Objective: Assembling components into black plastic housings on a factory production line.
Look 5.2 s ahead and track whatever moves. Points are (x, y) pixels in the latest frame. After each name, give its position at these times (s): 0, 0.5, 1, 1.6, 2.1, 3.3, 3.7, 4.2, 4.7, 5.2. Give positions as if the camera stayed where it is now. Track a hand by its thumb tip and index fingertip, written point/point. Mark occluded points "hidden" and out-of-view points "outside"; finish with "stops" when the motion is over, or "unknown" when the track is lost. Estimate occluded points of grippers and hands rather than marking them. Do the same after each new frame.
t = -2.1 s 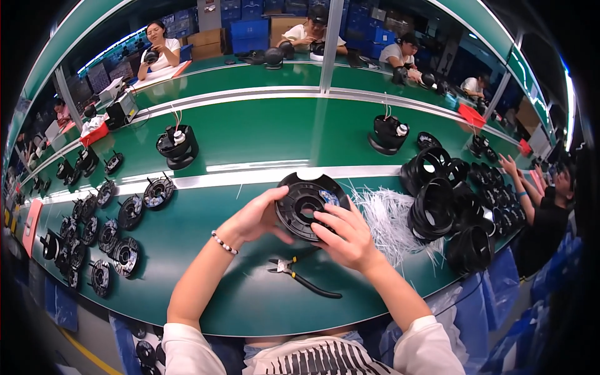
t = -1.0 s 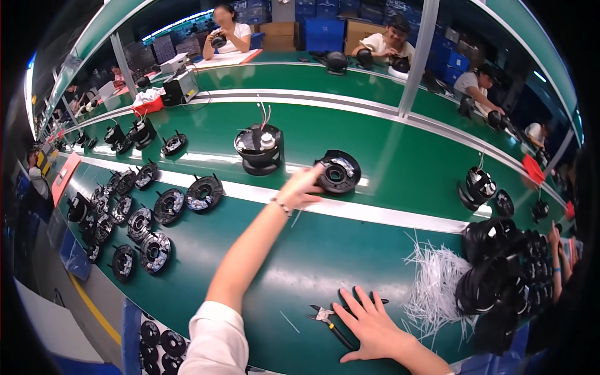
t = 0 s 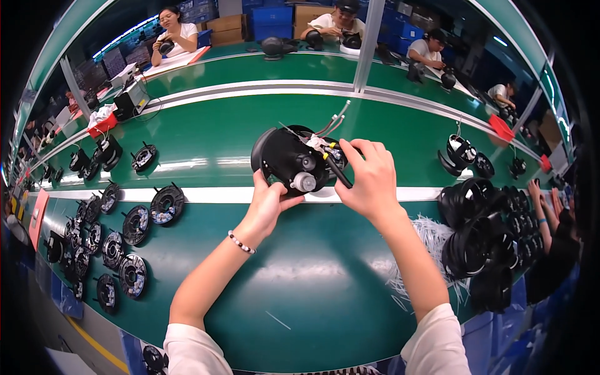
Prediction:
black and yellow cutting pliers: (328, 155) (342, 163) (302, 333) stops
black motor housing with wires: (291, 161) (302, 158) (260, 129) (314, 136) stops
black disc with circuit board: (167, 204) (167, 204) (167, 204) (167, 204) (167, 204) (242, 173) (241, 182) (264, 214) (263, 217) (259, 203)
black plastic ring: hidden hidden hidden (478, 240) (478, 255) (290, 266) (294, 221) (268, 210) (263, 216) (263, 201)
left hand: (283, 188)/(273, 166) (289, 188)/(276, 161) (259, 141)/(264, 137) (272, 220)/(275, 201) (285, 211)/(285, 194) (231, 177)/(229, 170) (241, 194)/(232, 179) (233, 190)/(273, 193) (226, 191)/(276, 194) (240, 190)/(267, 181)
right hand: (345, 176)/(344, 144) (356, 189)/(358, 159) (329, 343)/(309, 320) (448, 290)/(456, 280) (484, 246)/(485, 248) (309, 296)/(294, 247) (296, 253)/(306, 190) (262, 247)/(295, 179) (258, 254)/(282, 181) (250, 239)/(293, 176)

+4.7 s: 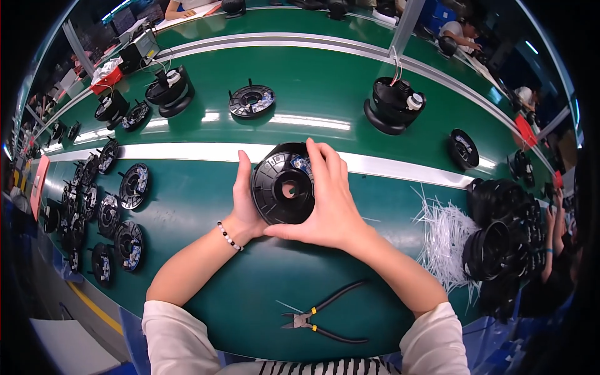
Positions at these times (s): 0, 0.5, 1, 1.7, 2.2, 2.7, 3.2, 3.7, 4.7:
black disc with circuit board: (287, 187) (286, 169) (349, 164) (447, 135) stops
black plastic ring: (286, 184) (289, 166) (351, 164) (446, 136) stops
black disc with circuit board: (251, 101) (251, 101) (251, 101) (251, 101) (359, 115) (362, 129) (387, 138) (421, 172) (374, 164)
black plastic ring: hidden hidden (492, 257) (505, 251) (444, 227) (383, 226) (432, 152) (397, 165) (371, 164)
left hand: (241, 149)/(301, 157) (259, 149)/(293, 140) (326, 126)/(345, 141) (369, 99)/(362, 92) (332, 109)/(317, 93) (334, 126)/(327, 111) (353, 138)/(344, 121) (358, 122)/(397, 145) (327, 121)/(367, 132)
right hand: (274, 229)/(313, 143) (266, 210)/(326, 138) (361, 200)/(363, 165) (486, 258)/(494, 257) (441, 269)/(445, 265) (368, 262)/(386, 198) (411, 180)/(452, 137) (384, 198)/(424, 132) (357, 207)/(395, 119)

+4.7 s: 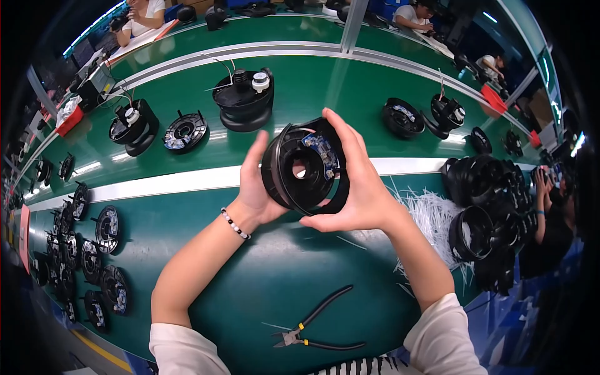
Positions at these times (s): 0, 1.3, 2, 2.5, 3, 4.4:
black and yellow cutting pliers: (303, 335) (303, 335) (303, 335) (303, 335) (303, 335) (261, 129)
black disc with circuit board: (299, 170) (263, 170) (241, 188) (260, 158) (303, 142) hidden
black plastic ring: (311, 167) (272, 160) (213, 190) (237, 158) (295, 142) hidden
black motor housing with wires: (244, 98) (244, 98) (244, 98) (244, 98) (244, 98) (183, 149)
left hand: (261, 131)/(308, 133) (223, 132)/(274, 138) (199, 148)/(249, 151) (235, 128)/(266, 129) (277, 119)/(292, 123) (211, 177)/(232, 160)
right hand: (308, 215)/(331, 112) (274, 211)/(303, 110) (234, 233)/(247, 137) (257, 203)/(263, 146) (244, 256)/(234, 202) (294, 165)/(276, 112)

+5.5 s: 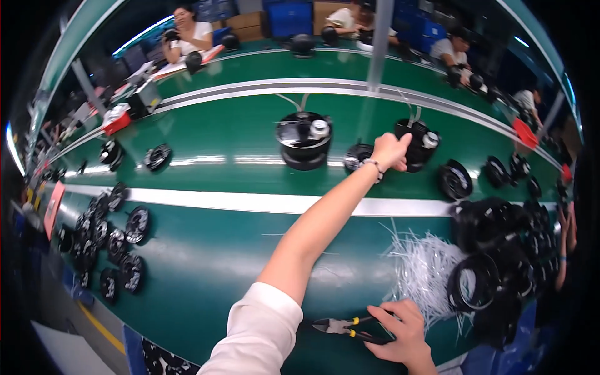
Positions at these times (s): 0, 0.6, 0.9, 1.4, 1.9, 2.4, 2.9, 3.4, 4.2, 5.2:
black and yellow cutting pliers: (354, 327) (346, 329) (372, 303) (372, 106) (367, 113) (478, 99) (362, 342) (447, 318) stops
black disc with circuit board: (358, 158) (344, 191) (309, 244) stops
black disc with circuit board: (157, 157) (157, 157) (157, 157) (157, 157) (157, 157) (157, 157) (157, 157) (262, 129) (423, 228) (417, 216)
black plastic ring: hidden hidden hidden hidden hidden hidden (507, 261) (507, 261) (521, 249) (430, 267)
left hand: (401, 136)/(397, 142) (333, 182)/(343, 163) (236, 207)/(251, 183) (307, 121)/(310, 118) (336, 114)/(338, 110) (434, 188)/(418, 183) (260, 120)/(254, 119) (246, 121)/(247, 121) (388, 216)/(391, 196) (379, 204)/(379, 199)
right hand: (364, 338)/(365, 310) (362, 337)/(363, 308) (387, 310)/(391, 279) (395, 119)/(388, 96) (390, 121)/(380, 103) (472, 117)/(470, 105) (376, 355)/(380, 325) (514, 275)/(525, 267) (522, 251)/(530, 242) (434, 293)/(442, 229)

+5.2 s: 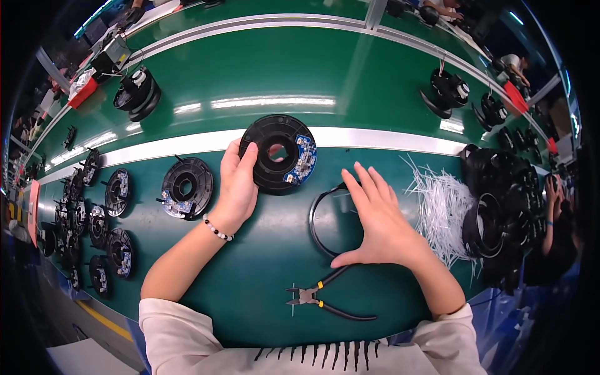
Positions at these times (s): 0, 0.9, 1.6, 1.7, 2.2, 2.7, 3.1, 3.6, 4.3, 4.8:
black disc with circuit board: (187, 187) (187, 187) (187, 187) (187, 187) (187, 187) (187, 187) (194, 189) (221, 153) (303, 160) (304, 182)
black disc with circuit board: (277, 154) (311, 175) (309, 170) (311, 165) (355, 109) (428, 96) stops
black plastic ring: (341, 221) (308, 174) (302, 173) (303, 169) (352, 111) (428, 96) stops
black plastic ring: (484, 225) (484, 225) (484, 225) (484, 225) (484, 225) (485, 214) (466, 196) (316, 224) (331, 159) (308, 181)
left hand: (253, 141)/(260, 135) (260, 143)/(308, 149) (244, 138)/(308, 146) (244, 136)/(309, 146) (317, 94)/(324, 99) (243, 62)/(240, 65) (198, 181)/(189, 149) (203, 144)/(204, 138) (307, 193)/(294, 143) (272, 141)/(316, 146)
right hand: (337, 256)/(348, 174) (299, 223)/(335, 125) (291, 221)/(320, 132) (292, 220)/(320, 131) (362, 197)/(407, 132) (465, 231)/(476, 226) (459, 238)/(464, 231) (332, 264)/(333, 191) (311, 192)/(360, 127) (297, 230)/(322, 126)

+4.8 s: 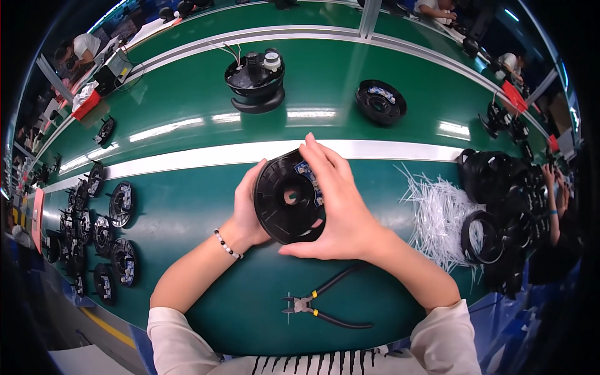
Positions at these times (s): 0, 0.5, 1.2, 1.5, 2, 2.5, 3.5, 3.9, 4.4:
black disc with circuit board: (291, 198) (294, 203) (288, 200) (288, 202) (286, 204) (315, 215) (303, 208) (298, 206) (305, 181)
black plastic ring: (292, 198) (297, 204) (279, 201) (278, 205) (278, 207) (309, 222) (299, 211) (292, 208) (303, 185)
left hand: (262, 158)/(303, 162) (261, 163)/(304, 162) (234, 149)/(306, 160) (246, 165)/(299, 167) (258, 194)/(298, 174) (309, 254)/(319, 186) (277, 171)/(290, 168) (273, 172)/(283, 159) (266, 165)/(272, 144)
right hand: (288, 243)/(306, 143) (289, 252)/(307, 157) (286, 249)/(289, 141) (286, 250)/(287, 143) (291, 250)/(283, 146) (346, 171)/(319, 182) (314, 152)/(320, 175) (316, 147)/(307, 160) (357, 116)/(333, 155)

